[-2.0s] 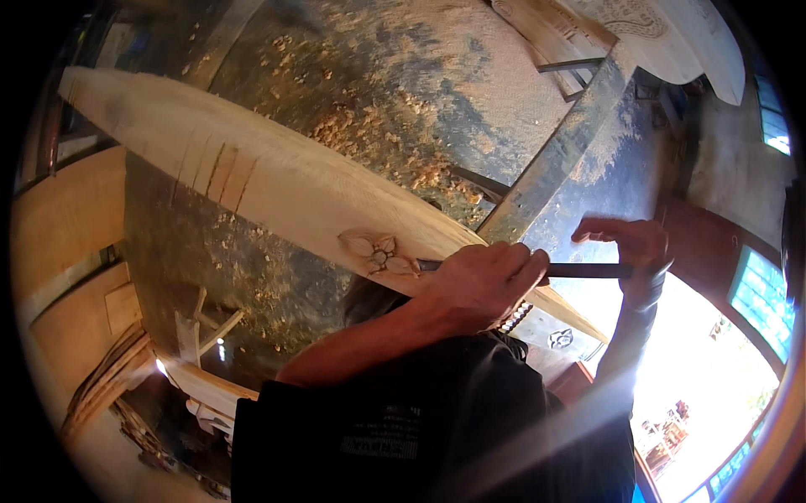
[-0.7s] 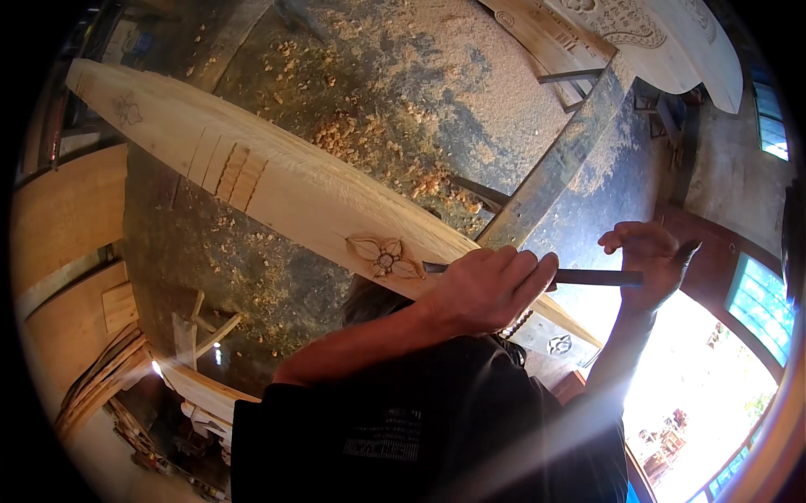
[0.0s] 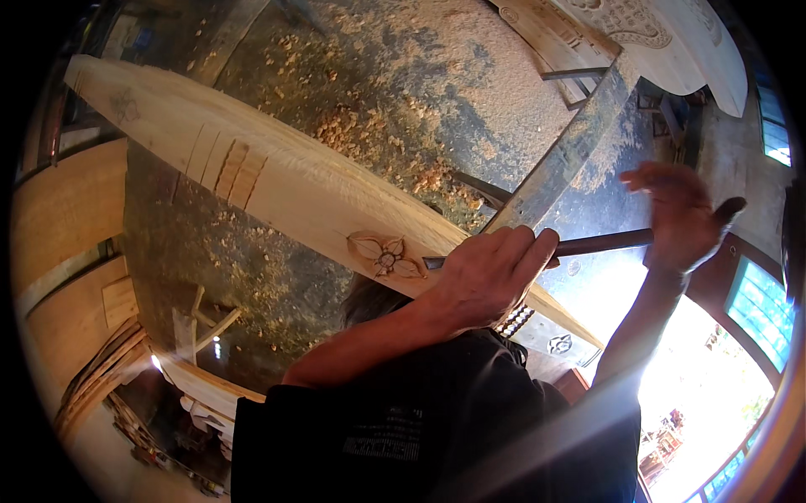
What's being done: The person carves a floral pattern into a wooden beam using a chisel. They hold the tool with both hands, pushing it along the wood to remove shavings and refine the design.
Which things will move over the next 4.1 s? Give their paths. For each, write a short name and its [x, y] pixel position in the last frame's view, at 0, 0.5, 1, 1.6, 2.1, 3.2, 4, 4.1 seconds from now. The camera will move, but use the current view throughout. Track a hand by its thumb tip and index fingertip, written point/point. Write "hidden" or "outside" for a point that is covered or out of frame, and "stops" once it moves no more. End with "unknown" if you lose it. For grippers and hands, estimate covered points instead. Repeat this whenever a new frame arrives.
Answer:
long wood-handled chisel: [542, 250] [531, 233] [527, 336] [498, 352] [489, 343] [493, 333] [501, 320] [502, 319]
left hand: [542, 263]/[552, 234] [533, 248]/[540, 218] [509, 327]/[538, 309] [493, 357]/[515, 349] [483, 347]/[510, 337] [488, 340]/[514, 326] [504, 335]/[518, 314] [504, 335]/[518, 313]
right hand: [740, 202]/[645, 173] [711, 140]/[606, 134] [643, 224]/[610, 224] [514, 381]/[518, 366] [513, 376]/[519, 356] [523, 364]/[526, 346] [536, 345]/[536, 329] [536, 344]/[536, 327]

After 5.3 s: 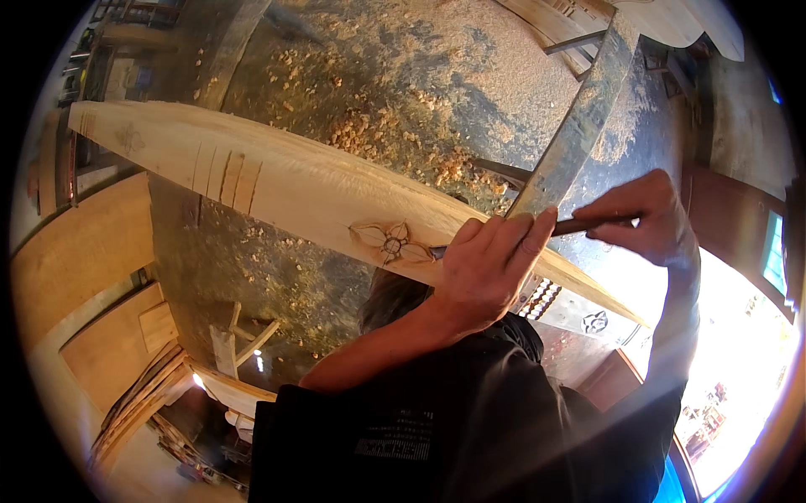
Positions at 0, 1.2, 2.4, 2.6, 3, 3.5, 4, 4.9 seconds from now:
long wood-handled chisel: [544, 230] [568, 315] [518, 167] [518, 171] [522, 173] [527, 181] [529, 176] [525, 188]
left hand: [515, 260]/[549, 209] [519, 320]/[552, 301] [450, 214]/[446, 217] [458, 216]/[452, 220] [458, 218]/[453, 219] [462, 222]/[464, 223] [464, 219]/[464, 223] [458, 220]/[457, 216]
right hand: [596, 233]/[581, 210] [616, 332]/[593, 300] [653, 120]/[554, 131] [632, 115]/[541, 121] [638, 130]/[535, 125] [636, 154]/[559, 149] [638, 133]/[545, 131] [633, 154]/[560, 154]

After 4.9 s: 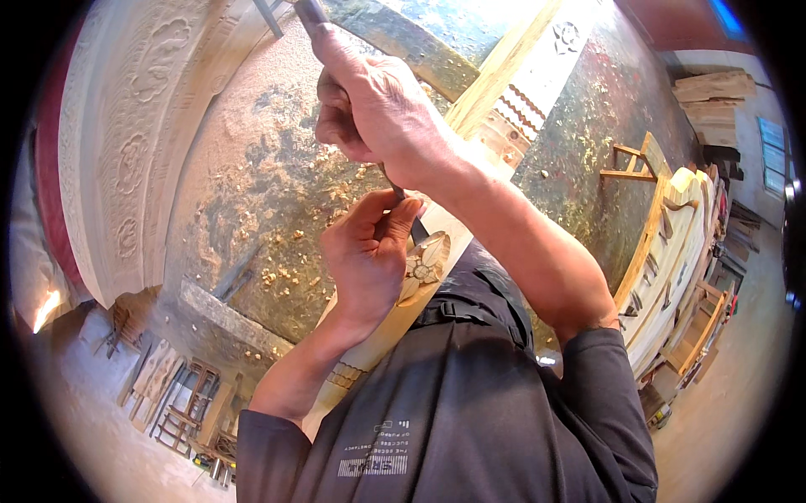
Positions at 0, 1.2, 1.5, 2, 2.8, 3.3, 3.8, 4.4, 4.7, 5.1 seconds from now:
long wood-handled chisel: [373, 143] [328, 169] [326, 169] [328, 170] [344, 152] [353, 146] [355, 144] [363, 146] [371, 129] [373, 131]
left hand: [410, 202]/[407, 200] [391, 213]/[395, 210] [392, 211]/[396, 208] [393, 209]/[397, 207] [403, 214]/[405, 207] [402, 203]/[407, 200] [402, 206]/[407, 197] [404, 204]/[403, 198] [408, 207]/[407, 195] [408, 207]/[409, 192]
right hand: [315, 31]/[330, 113] [237, 90]/[284, 176] [238, 87]/[285, 173] [242, 84]/[284, 172] [260, 59]/[298, 158] [286, 49]/[307, 139] [283, 42]/[327, 120] [310, 51]/[319, 133] [316, 29]/[332, 119] [324, 32]/[323, 117]

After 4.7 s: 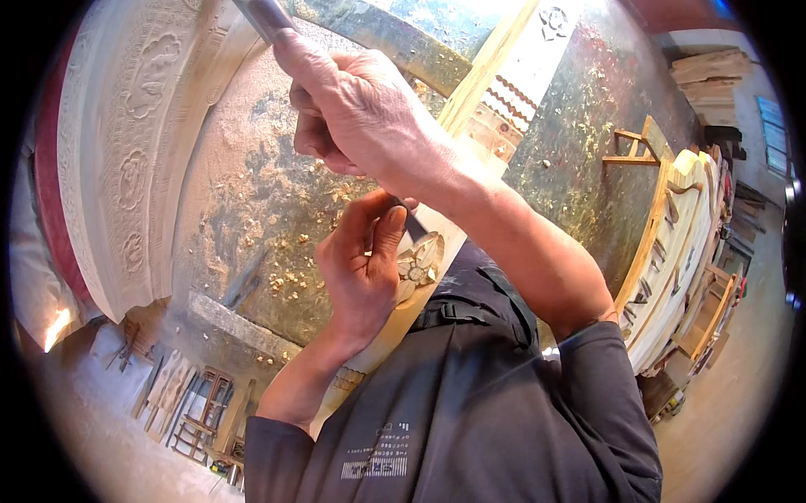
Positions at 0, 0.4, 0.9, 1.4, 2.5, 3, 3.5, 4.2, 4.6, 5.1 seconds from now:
long wood-handled chisel: [350, 136] [353, 137] [355, 137] [367, 133] [494, 107] [595, 239] [529, 319] [542, 269] [533, 241] [534, 248]
left hand: [398, 210]/[396, 197] [397, 210]/[397, 194] [405, 210]/[400, 192] [405, 206]/[399, 189] [386, 225]/[388, 210] [464, 327]/[461, 302] [456, 305]/[480, 278] [460, 280]/[492, 247] [465, 276]/[492, 236] [465, 279]/[495, 241]
right hand: [281, 42]/[309, 130] [290, 44]/[302, 128] [293, 44]/[305, 131] [313, 33]/[318, 115] outside/[486, 66] [685, 215]/[599, 269] [561, 360]/[540, 303] [572, 248]/[525, 257] [556, 215]/[519, 236] [551, 229]/[521, 241]

